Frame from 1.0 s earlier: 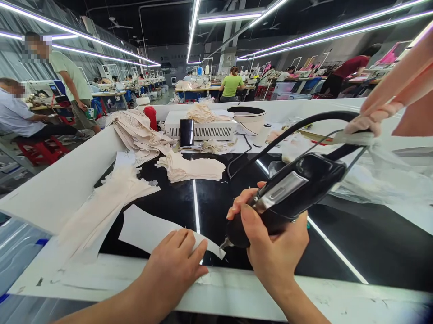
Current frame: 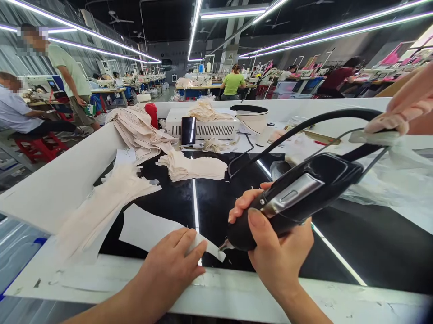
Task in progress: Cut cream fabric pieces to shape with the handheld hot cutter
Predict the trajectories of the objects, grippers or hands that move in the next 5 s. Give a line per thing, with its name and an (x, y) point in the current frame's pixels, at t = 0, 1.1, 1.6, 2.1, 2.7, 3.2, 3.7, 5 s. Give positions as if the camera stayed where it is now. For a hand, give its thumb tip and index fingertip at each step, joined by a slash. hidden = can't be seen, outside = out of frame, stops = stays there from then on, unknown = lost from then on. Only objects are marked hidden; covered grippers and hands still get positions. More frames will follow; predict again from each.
black handheld hot cutter: (292, 198) (279, 186) (263, 183) (247, 183) (257, 193) (256, 191) (252, 188) (312, 207)
cream fabric piece: (162, 232) (161, 233) (161, 233) (162, 233) (164, 231) (163, 231) (165, 234) (170, 239)
left hand: (204, 262)/(204, 244) (204, 273)/(206, 246) (208, 276)/(207, 247) (207, 272)/(206, 247) (195, 274)/(197, 250) (192, 288)/(196, 251) (195, 295)/(200, 257) (186, 242)/(191, 236)
right hand: (244, 203)/(262, 190) (233, 193)/(250, 186) (220, 191)/(238, 180) (212, 188)/(230, 182) (210, 201)/(233, 187) (210, 201)/(233, 191) (208, 196)/(227, 188) (255, 209)/(271, 194)

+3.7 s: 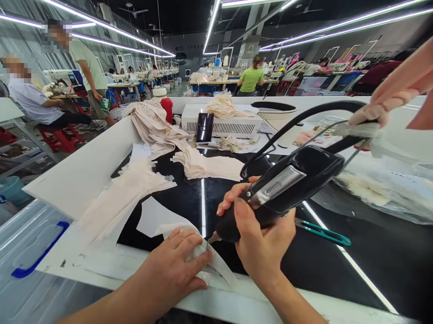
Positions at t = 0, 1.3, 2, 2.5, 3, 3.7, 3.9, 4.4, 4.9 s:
black handheld hot cutter: (281, 189) (354, 215) (329, 211) (330, 211) (331, 210) (306, 196) (301, 191) (311, 200) (308, 201)
cream fabric piece: (177, 228) (182, 233) (185, 233) (185, 232) (183, 231) (182, 231) (181, 230) (186, 238) (192, 242)
left hand: (205, 289)/(212, 254) (197, 238)/(203, 233) (209, 243)/(211, 246) (217, 260)/(225, 254) (215, 258)/(226, 254) (211, 256)/(226, 252) (212, 257)/(226, 252) (219, 275)/(217, 251) (203, 262)/(211, 250)
right hand: (229, 194)/(250, 188) (283, 211)/(302, 198) (265, 209)/(292, 205) (265, 209)/(291, 203) (270, 210)/(289, 196) (255, 195)/(274, 192) (250, 192)/(269, 187) (251, 203)/(273, 193) (248, 203)/(272, 195)

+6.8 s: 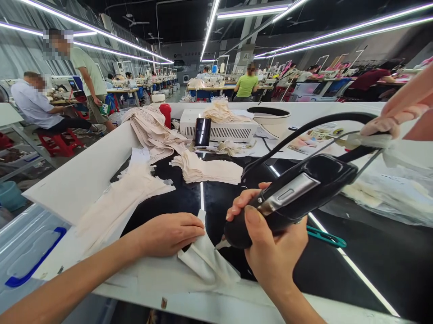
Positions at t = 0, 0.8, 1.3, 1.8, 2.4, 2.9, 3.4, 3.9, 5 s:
black handheld hot cutter: (291, 198) (291, 197) (292, 192) (276, 184) (261, 178) (261, 176) (316, 176) (395, 178) (395, 178)
cream fabric piece: (196, 259) (201, 264) (202, 264) (202, 265) (202, 264) (203, 266) (197, 264) (196, 259) (208, 269)
teal thread snips: (325, 237) (325, 237) (325, 237) (325, 237) (325, 237) (325, 237) (325, 237) (325, 237) (304, 306)
left hand: (198, 238)/(207, 237) (201, 261)/(211, 245) (203, 265)/(211, 251) (204, 266)/(212, 251) (205, 267)/(212, 250) (203, 266)/(212, 249) (202, 247)/(208, 242) (210, 250)/(213, 259) (240, 292)/(227, 278)
right hand: (240, 202)/(262, 190) (242, 201)/(263, 191) (243, 196)/(262, 187) (235, 189)/(253, 181) (228, 181)/(243, 179) (226, 181)/(244, 177) (258, 186)/(274, 180) (296, 231)/(286, 213) (295, 299)/(260, 268)

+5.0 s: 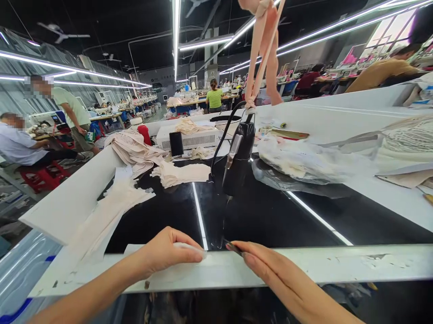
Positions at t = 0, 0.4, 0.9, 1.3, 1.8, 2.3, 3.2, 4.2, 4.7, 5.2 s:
cream fabric piece: (184, 251) (183, 257) (181, 259) (181, 260) (181, 262) (182, 267) (182, 273) (181, 278) (180, 243) (179, 215)
teal thread snips: (234, 248) (218, 262) (215, 265) (213, 265) (213, 266) (211, 267) (209, 268) (239, 244) (244, 229) (251, 212)
left hand: (205, 259)/(202, 257) (205, 267)/(208, 266) (205, 269)/(206, 273) (202, 269)/(206, 275) (203, 269)/(204, 277) (204, 270)/(201, 282) (205, 275)/(196, 285) (209, 278)/(213, 276) unknown
right hand: (244, 254)/(228, 243) (223, 262)/(205, 256) (218, 267)/(200, 267) (216, 266)/(203, 274) (216, 267)/(207, 276) unknown

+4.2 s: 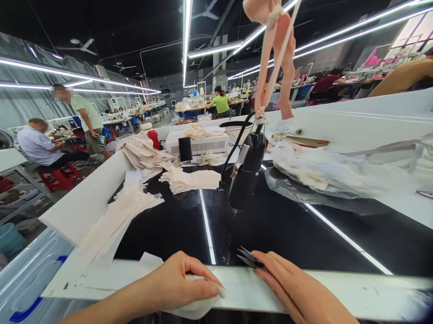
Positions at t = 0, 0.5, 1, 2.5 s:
cream fabric piece: (189, 293) (189, 254) (188, 224) (194, 163)
teal thread snips: (252, 260) (258, 244) (266, 226) hidden

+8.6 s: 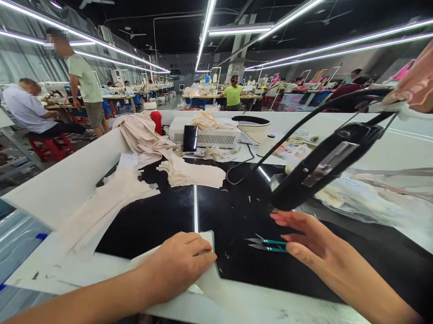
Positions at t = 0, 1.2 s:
black handheld hot cutter: (328, 167) (259, 172)
left hand: (205, 259)/(213, 260) (205, 247)/(205, 255)
right hand: (280, 235)/(277, 218) (235, 173)/(244, 169)

